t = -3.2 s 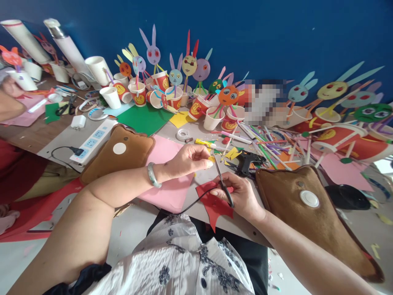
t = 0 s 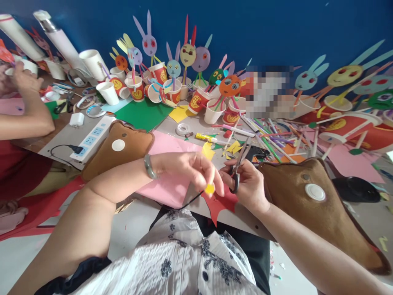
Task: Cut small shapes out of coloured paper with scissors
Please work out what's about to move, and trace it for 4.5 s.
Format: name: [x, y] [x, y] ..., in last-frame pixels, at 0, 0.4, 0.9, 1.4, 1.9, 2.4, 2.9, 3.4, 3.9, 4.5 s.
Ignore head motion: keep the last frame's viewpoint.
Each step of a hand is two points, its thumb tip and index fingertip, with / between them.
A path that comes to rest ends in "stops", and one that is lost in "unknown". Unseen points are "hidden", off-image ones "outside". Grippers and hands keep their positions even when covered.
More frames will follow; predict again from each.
black-handled scissors: [237, 170] [236, 168] [222, 178] [214, 185] [208, 189] [213, 186] [226, 177] stops
small yellow paper cutout: [209, 189] [200, 167] stops
left hand: [211, 193]/[208, 195] [194, 166]/[195, 168] [196, 163]/[194, 166] [194, 161]/[197, 165] [188, 159]/[193, 165] [194, 159]/[190, 165] [199, 160]/[200, 164] [200, 160]/[199, 165] [200, 163]/[198, 165] [193, 157]/[199, 163]
right hand: [219, 172]/[225, 165] [220, 169]/[225, 164] [216, 174]/[217, 174] [213, 184]/[210, 179] [205, 191]/[204, 179] [207, 188]/[209, 179] [215, 178]/[219, 172] stops

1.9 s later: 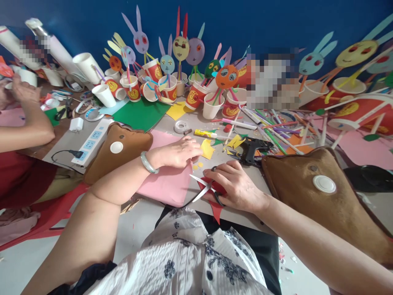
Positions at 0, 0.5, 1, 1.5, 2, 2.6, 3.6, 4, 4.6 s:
black-handled scissors: [209, 187] [213, 184] [227, 173] [228, 174] [228, 174] [229, 174] [228, 172] stops
small yellow paper cutout: [198, 166] [198, 166] [198, 166] [198, 166] [198, 166] [198, 166] [198, 166] [198, 166] [204, 158]
left hand: [187, 157]/[192, 162] [193, 157]/[190, 163] [198, 157]/[200, 161] [200, 157]/[199, 162] [199, 160]/[198, 162] [192, 154]/[198, 160] [200, 159]/[198, 163] [201, 159]/[199, 162] [205, 159]/[202, 161]
right hand: [205, 189]/[204, 176] [207, 186]/[209, 176] [215, 175]/[218, 169] [215, 175]/[219, 169] [215, 175]/[219, 169] [216, 174]/[221, 169] [214, 175]/[218, 169] [214, 174]/[219, 168] [216, 170]/[220, 166]

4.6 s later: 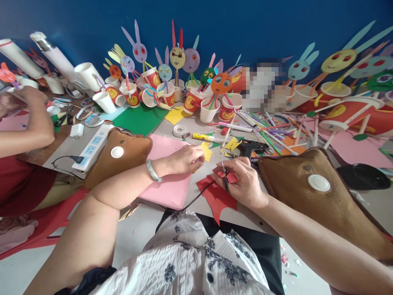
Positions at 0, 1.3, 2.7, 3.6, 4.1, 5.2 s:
black-handled scissors: [224, 173] [234, 166] [235, 163] [223, 173] stops
small yellow paper cutout: [202, 161] [215, 168] [208, 148] [208, 153] stops
left hand: [204, 161]/[201, 164] [213, 165]/[212, 169] [212, 149]/[203, 151] [210, 154]/[206, 155] [209, 153]/[205, 155] [213, 157]/[209, 157]
right hand: [214, 172]/[218, 168] [219, 170]/[223, 162] [223, 165]/[226, 159] [210, 179]/[216, 177] stops

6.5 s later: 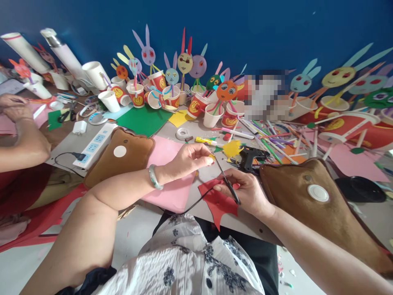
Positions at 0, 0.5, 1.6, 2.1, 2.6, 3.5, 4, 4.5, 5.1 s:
black-handled scissors: [226, 179] [226, 179] [240, 170] [238, 173] [241, 169] [225, 179] stops
small yellow paper cutout: [212, 157] [212, 156] [217, 172] [218, 176] [220, 173] [211, 157] [211, 158] [213, 159] [215, 160]
left hand: [214, 161]/[211, 160] [213, 158]/[209, 157] [221, 175]/[213, 174] [217, 177]/[215, 179] [223, 178]/[216, 176] [212, 158]/[205, 158] [211, 160]/[205, 159] [214, 160]/[208, 159] [214, 161]/[210, 161]
right hand: [213, 185]/[219, 182] [213, 184]/[219, 182] [218, 177]/[226, 168] [216, 178]/[225, 169] [220, 174]/[228, 168] [211, 184]/[219, 180] stops

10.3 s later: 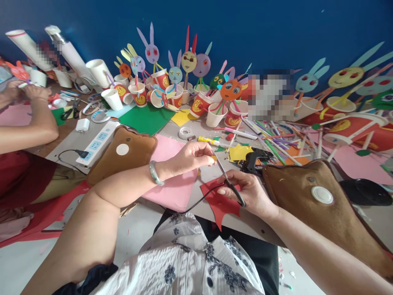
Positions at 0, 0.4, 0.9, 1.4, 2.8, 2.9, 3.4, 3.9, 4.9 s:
black-handled scissors: [228, 180] [242, 173] [240, 172] [243, 170] [227, 178] [227, 178] [227, 178] [232, 176] [238, 172]
small yellow paper cutout: [214, 158] [219, 169] [220, 178] [222, 175] [219, 162] [219, 162] [219, 162] [217, 161] [219, 180]
left hand: [215, 161]/[212, 160] [221, 171]/[215, 171] [220, 176]/[217, 178] [223, 176]/[218, 175] [218, 163]/[215, 162] [217, 162]/[216, 162] [218, 163]/[215, 163] [216, 161]/[214, 161] [217, 181]/[215, 181]
right hand: [216, 192]/[221, 186] [222, 180]/[229, 170] [220, 181]/[228, 169] [222, 177]/[230, 168] [214, 185]/[221, 181] [214, 185]/[220, 181] [214, 185]/[221, 181] [217, 181]/[224, 178] [218, 180]/[227, 170]

